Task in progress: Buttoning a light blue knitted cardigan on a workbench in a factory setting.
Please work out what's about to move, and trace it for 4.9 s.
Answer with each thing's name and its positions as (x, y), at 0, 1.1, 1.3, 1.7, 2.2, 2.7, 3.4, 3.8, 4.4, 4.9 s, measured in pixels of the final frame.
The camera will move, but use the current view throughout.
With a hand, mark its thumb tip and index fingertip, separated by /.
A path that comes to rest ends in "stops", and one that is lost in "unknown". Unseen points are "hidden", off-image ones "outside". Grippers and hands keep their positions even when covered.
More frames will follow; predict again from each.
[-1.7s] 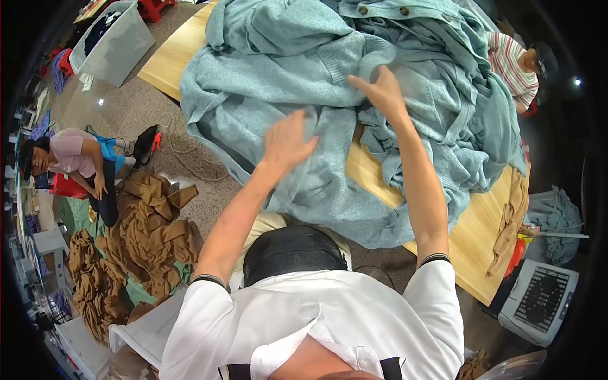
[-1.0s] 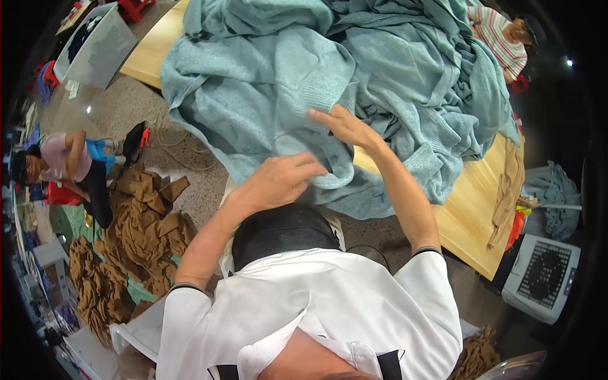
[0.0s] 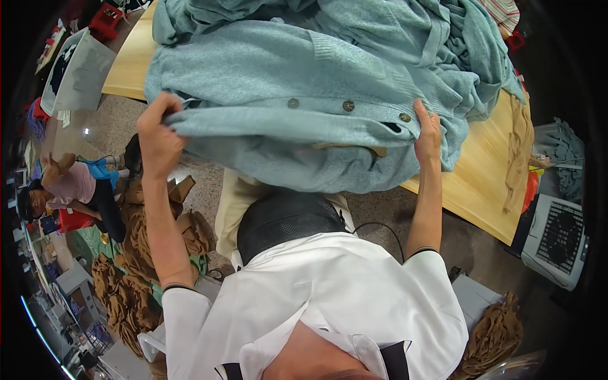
light blue knitted cardigan: (295, 104) (314, 108) (313, 108) (312, 109) (307, 107) (288, 99) (286, 97) (278, 98) (277, 99) (298, 107)
left hand: (199, 117)/(182, 112) (371, 159)/(358, 145) (375, 156)/(363, 142) (367, 147)/(376, 142) (364, 140)/(366, 131) (360, 137)/(357, 130) (362, 137)/(353, 128) (361, 139)/(355, 130) (364, 136)/(361, 130) (330, 139)/(326, 131)
right hand: (416, 102)/(406, 100) (392, 101)/(377, 105) (389, 94)/(376, 93) (371, 126)/(367, 119) (368, 126)/(365, 120) (365, 128)/(364, 120) (367, 132)/(366, 126) (369, 130)/(368, 126) (375, 130)/(368, 126) (394, 125)/(397, 110)

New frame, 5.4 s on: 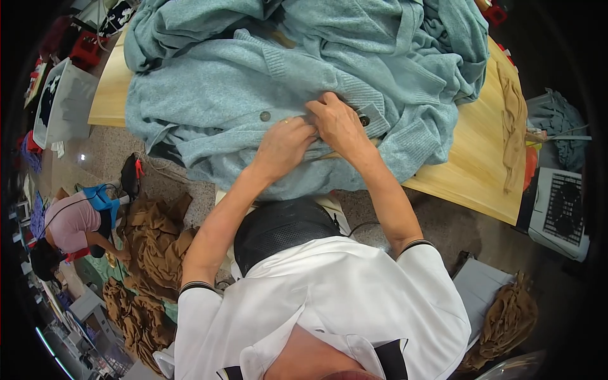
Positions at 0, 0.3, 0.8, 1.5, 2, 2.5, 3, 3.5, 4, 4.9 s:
light blue knitted cardigan: (261, 109) (258, 111) (251, 108) (250, 112) (250, 114) (244, 109) (246, 105) (247, 100) (244, 101) (242, 102)
left hand: (311, 141)/(311, 135) (314, 140)/(313, 130) (315, 130)/(311, 121) (318, 130)/(313, 116) (316, 131)/(316, 123) (275, 135)/(271, 127) (261, 139)/(261, 132) (259, 129)/(260, 123) (259, 128)/(257, 115) (264, 124)/(261, 114)
right hand: (316, 118)/(310, 106) (319, 116)/(321, 111) (321, 118)/(320, 115) (325, 128)/(321, 118) (328, 121)/(324, 118) (303, 118)/(296, 109) (274, 122)/(271, 118) (268, 115)/(266, 111) (269, 116)/(269, 114) (272, 120)/(268, 112)

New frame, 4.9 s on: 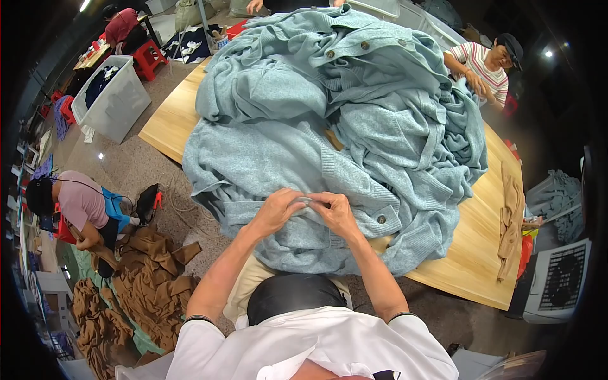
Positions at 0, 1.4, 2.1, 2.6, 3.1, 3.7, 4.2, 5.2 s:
light blue knitted cardigan: (290, 182) (291, 188) (283, 191) (278, 188) stops
left hand: (303, 206)/(302, 197) (307, 207)/(304, 200) (273, 218)/(274, 212) (271, 213)/(273, 205) (275, 207)/(271, 200) (278, 203)/(273, 195) stops
right hand: (311, 205)/(308, 197) (331, 202)/(327, 198) (281, 204)/(277, 200) (280, 200)/(276, 196) (280, 197)/(279, 194) (281, 193)/(280, 191) (283, 200)/(276, 193) (288, 198)/(280, 194)

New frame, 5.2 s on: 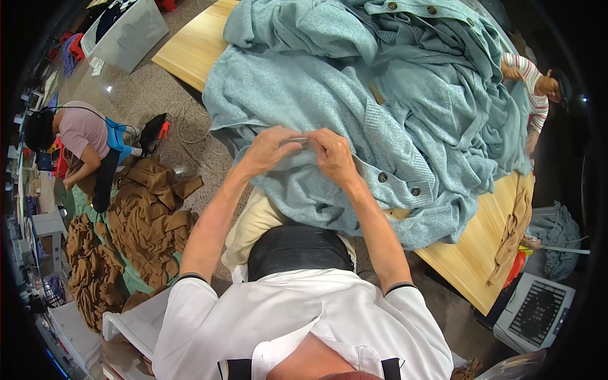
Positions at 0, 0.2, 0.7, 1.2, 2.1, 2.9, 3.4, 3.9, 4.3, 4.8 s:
light blue knitted cardigan: (309, 128) (310, 127) (308, 126) (306, 126) (307, 125) (307, 128) (323, 150) (324, 140) (307, 136) (277, 153)
left hand: (297, 146)/(298, 136) (295, 144)/(298, 136) (302, 145)/(303, 133) (301, 146)/(303, 132) (298, 139)/(303, 133) (301, 137)/(300, 134) (256, 165)/(247, 154) (264, 152)/(270, 137) (297, 176)/(304, 132) (265, 222)/(277, 175)
right hand: (315, 142)/(307, 136) (316, 141)/(309, 135) (316, 137)/(311, 132) (316, 134)/(312, 130) (317, 136)/(314, 130) (317, 141)/(319, 131) (383, 199)/(400, 191) (393, 200)/(430, 171) (334, 214)/(347, 203) (320, 218)/(353, 135)

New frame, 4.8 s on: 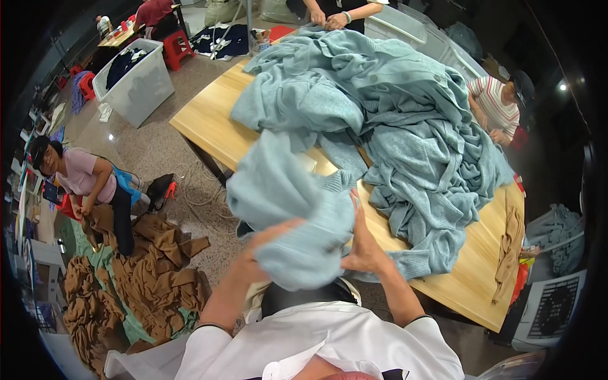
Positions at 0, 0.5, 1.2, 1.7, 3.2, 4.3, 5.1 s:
light blue knitted cardigan: (290, 214) (329, 243) (245, 246) (434, 219) (503, 361) (506, 278) (497, 278)
light blue knitted cardigan: (296, 103) (296, 103) (296, 103) (296, 103) (296, 103) (296, 103) (309, 111)
left hand: (284, 268)/(293, 230) (303, 260)/(291, 248) (258, 300)/(252, 283) (374, 192)/(379, 174) (371, 218)/(396, 195) (368, 223)/(383, 198) (323, 131)/(323, 98)
right hand: (326, 266)/(349, 196) (339, 256)/(344, 223) (320, 310)/(327, 200) (381, 209)/(378, 184) (502, 335)/(508, 326) (479, 253)/(500, 247) (424, 238)/(441, 222)

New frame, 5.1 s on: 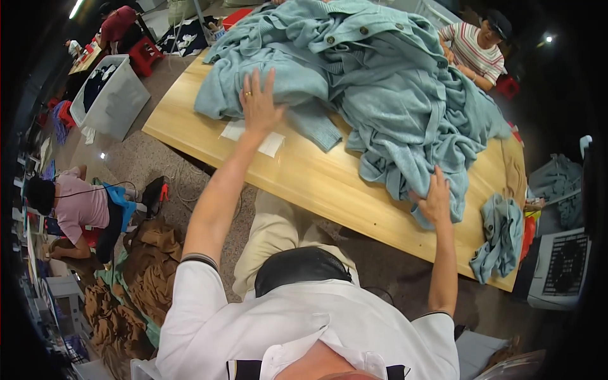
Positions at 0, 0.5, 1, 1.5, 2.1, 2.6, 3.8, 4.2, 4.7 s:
light blue knitted cardigan: (266, 87) (301, 126) (284, 153) (270, 168) (266, 233) (255, 212) (321, 164) (310, 167) (314, 185)
left hand: (283, 104)/(275, 71) (339, 208)/(338, 202) (307, 185)/(284, 141) (212, 190)/(203, 176) (228, 211)/(244, 191) (162, 218)/(168, 194) (236, 165)/(255, 151) (272, 191)/(270, 173) (297, 169)/(300, 150)
right hand: (415, 196)/(431, 176) (375, 196)/(388, 165) (315, 183)/(311, 167) (341, 154)/(358, 124) (396, 64)/(374, 63) (342, 108)/(342, 109) (423, 221)/(438, 213) (379, 186)/(383, 176) (354, 271)/(349, 255)

